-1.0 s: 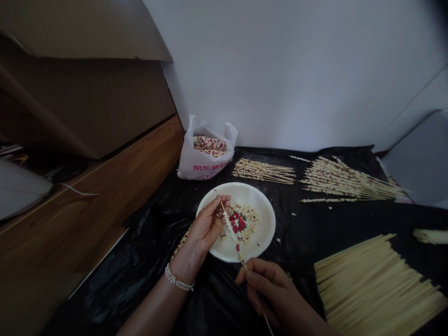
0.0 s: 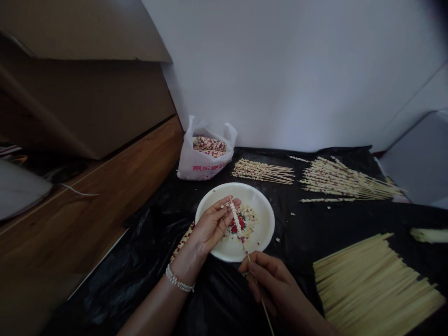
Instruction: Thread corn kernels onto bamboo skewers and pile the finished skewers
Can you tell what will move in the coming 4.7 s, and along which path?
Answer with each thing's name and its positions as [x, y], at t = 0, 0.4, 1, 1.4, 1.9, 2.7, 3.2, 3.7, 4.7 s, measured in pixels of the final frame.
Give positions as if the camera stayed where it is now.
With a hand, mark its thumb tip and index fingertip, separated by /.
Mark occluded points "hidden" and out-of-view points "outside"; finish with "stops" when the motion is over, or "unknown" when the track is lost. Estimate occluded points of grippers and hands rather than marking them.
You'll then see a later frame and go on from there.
bamboo skewer threaded with corn kernels: [247, 255] [245, 257] [241, 261] stops
left hand: [231, 209]/[231, 196] [226, 205]/[228, 196] [223, 200]/[225, 193] [223, 200]/[225, 194] [224, 201]/[226, 195] [216, 196]/[225, 196] [221, 199]/[226, 197] [225, 201]/[230, 201] [220, 199]/[218, 191]
right hand: [244, 259]/[241, 272] [243, 264]/[240, 279] [242, 269]/[238, 287] [244, 269]/[239, 286] [245, 266]/[240, 283] [242, 269]/[238, 286] stops

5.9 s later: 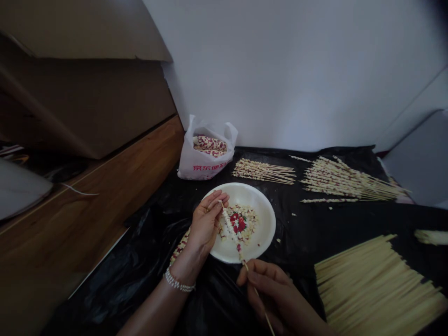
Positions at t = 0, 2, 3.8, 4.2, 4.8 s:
bamboo skewer threaded with corn kernels: [243, 260] [241, 260] [270, 233] stops
left hand: [224, 203]/[221, 192] [220, 199]/[221, 191] [239, 200]/[245, 197] [262, 212]/[260, 208] [254, 201]/[255, 206]
right hand: [245, 267]/[241, 285] [240, 268]/[238, 284] [268, 236]/[262, 244] stops

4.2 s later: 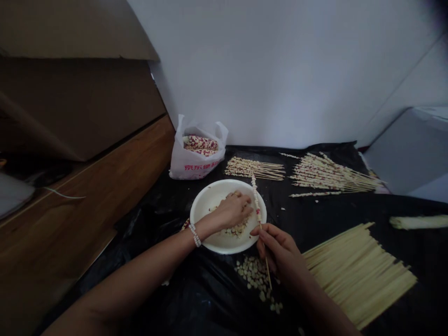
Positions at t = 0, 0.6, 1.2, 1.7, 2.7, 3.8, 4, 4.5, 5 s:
bamboo skewer threaded with corn kernels: [261, 227] [258, 228] [258, 229] [248, 240] [242, 251] [239, 252] [239, 253] [241, 254] [237, 253]
handful of corn kernels: [240, 211] [234, 206] [230, 226] [224, 221] [214, 213] hidden hidden hidden [214, 212]
left hand: [252, 208]/[250, 204] [243, 198]/[245, 202] [238, 205]/[235, 211] [231, 203]/[222, 204] [224, 202]/[222, 193] [222, 199]/[224, 192] [221, 198]/[224, 191] [223, 199]/[225, 192] [216, 192]/[222, 189]
right hand: [258, 229]/[253, 236] [257, 231]/[251, 239] [255, 231]/[250, 239] [246, 242]/[241, 252] [240, 254]/[236, 262] [241, 263]/[236, 274] [240, 264]/[236, 274] [242, 262]/[237, 273] [237, 264]/[234, 275]

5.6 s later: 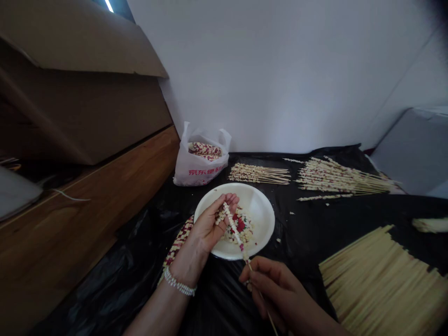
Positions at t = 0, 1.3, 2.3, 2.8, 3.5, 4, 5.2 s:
left hand: [227, 198]/[229, 194] [223, 201]/[222, 192] [224, 200]/[224, 194] [223, 198]/[223, 192] [222, 198]/[221, 191] [224, 200]/[222, 192] [230, 209]/[229, 193]

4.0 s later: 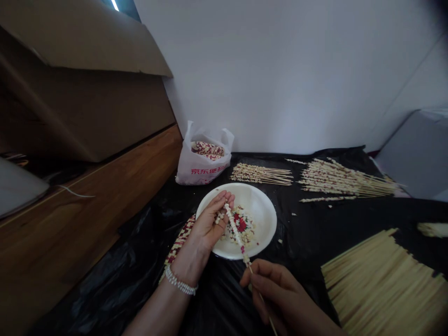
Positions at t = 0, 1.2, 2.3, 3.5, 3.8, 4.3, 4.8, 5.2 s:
left hand: [226, 199]/[224, 191] [232, 208]/[231, 193] [227, 201]/[228, 193] [209, 195]/[220, 189] [210, 195]/[221, 189] [209, 195]/[219, 189] [214, 196]/[223, 189] [219, 195]/[228, 194]
right hand: [247, 270]/[243, 288] [250, 264]/[246, 278] [250, 267]/[246, 284] [248, 273]/[245, 291] [247, 273]/[244, 291] [251, 271]/[247, 288] [248, 276]/[244, 294] [249, 273]/[244, 290]

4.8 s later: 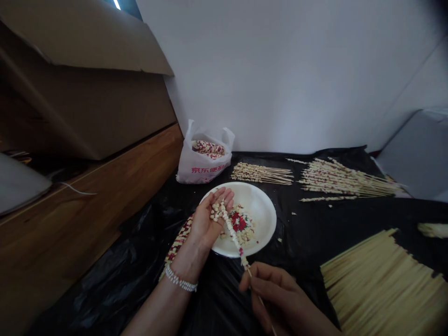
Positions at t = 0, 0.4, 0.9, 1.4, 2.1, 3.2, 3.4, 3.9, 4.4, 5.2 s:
bamboo skewer threaded with corn kernels: [245, 262] [248, 258] [247, 259] [247, 260] [246, 260] [246, 260] [247, 258] [251, 253] [296, 215] [264, 171]
left hand: [215, 194]/[223, 188] [219, 194]/[228, 193] [225, 197]/[225, 191] [224, 197]/[224, 190] [225, 196]/[225, 192] [225, 195]/[227, 191] [226, 196]/[228, 192] [221, 192]/[232, 193] [225, 198]/[231, 192] [224, 200]/[228, 191]
right hand: [247, 273]/[243, 291] [248, 271]/[243, 287] [246, 272]/[242, 289] [246, 273]/[242, 291] [246, 272]/[242, 288] [244, 271]/[242, 286] [245, 270]/[242, 284] [249, 261]/[240, 267] [291, 215]/[281, 216] [265, 178]/[266, 172]

